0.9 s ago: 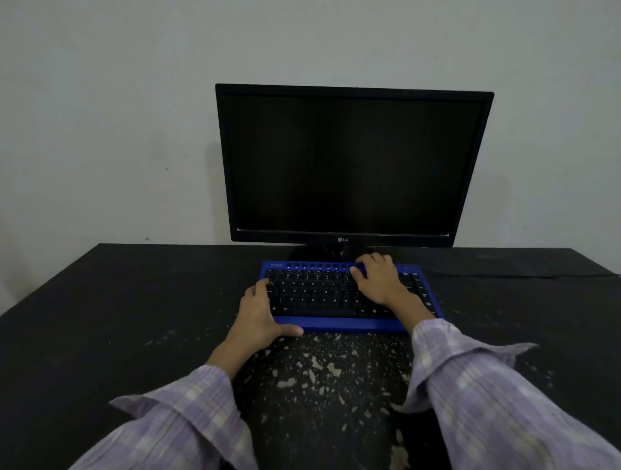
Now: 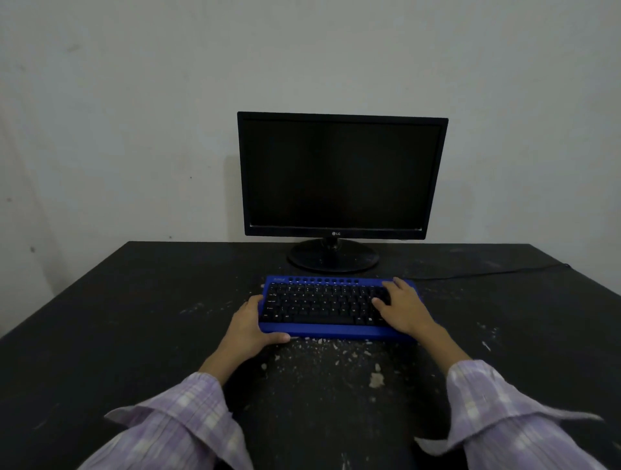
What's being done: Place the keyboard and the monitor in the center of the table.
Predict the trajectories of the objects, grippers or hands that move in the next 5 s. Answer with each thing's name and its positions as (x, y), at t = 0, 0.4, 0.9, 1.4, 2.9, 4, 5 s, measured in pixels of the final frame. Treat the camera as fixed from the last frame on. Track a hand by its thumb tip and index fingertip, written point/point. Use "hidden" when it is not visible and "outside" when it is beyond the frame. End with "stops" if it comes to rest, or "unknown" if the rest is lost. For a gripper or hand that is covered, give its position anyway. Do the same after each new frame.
left hand: (290, 338)/(268, 296) (281, 333)/(260, 300) (280, 330)/(260, 298) (263, 265)/(257, 260) (246, 237)/(245, 236) (279, 322)/(264, 292) (275, 317)/(263, 289)
right hand: (373, 296)/(383, 280) (413, 318)/(417, 304) (411, 317)/(415, 306) (415, 269)/(419, 263) (407, 251)/(418, 240) (389, 322)/(415, 295) (386, 317)/(411, 291)

